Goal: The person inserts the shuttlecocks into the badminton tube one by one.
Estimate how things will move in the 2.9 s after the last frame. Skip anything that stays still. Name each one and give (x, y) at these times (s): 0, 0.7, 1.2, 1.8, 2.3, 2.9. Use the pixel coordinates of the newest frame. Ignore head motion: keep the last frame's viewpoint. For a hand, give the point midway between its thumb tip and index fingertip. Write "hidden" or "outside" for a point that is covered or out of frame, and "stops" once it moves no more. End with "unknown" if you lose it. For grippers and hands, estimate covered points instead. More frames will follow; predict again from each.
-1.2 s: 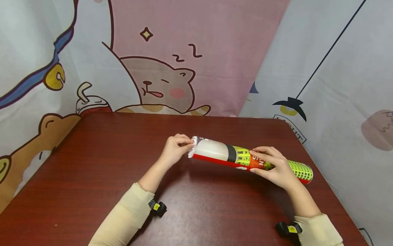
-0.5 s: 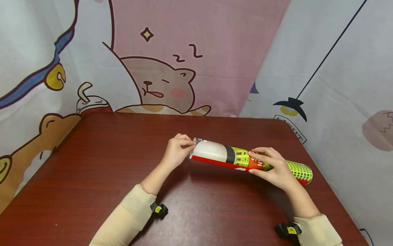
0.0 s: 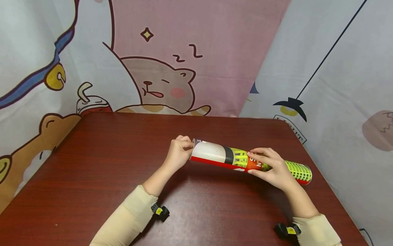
red and green badminton tube: (250, 161) (251, 160) (256, 158) (261, 158) (263, 159) (263, 162)
left hand: (200, 149) (199, 144) (195, 141) (187, 138) (182, 137) (178, 138)
right hand: (254, 164) (255, 163) (259, 160) stops

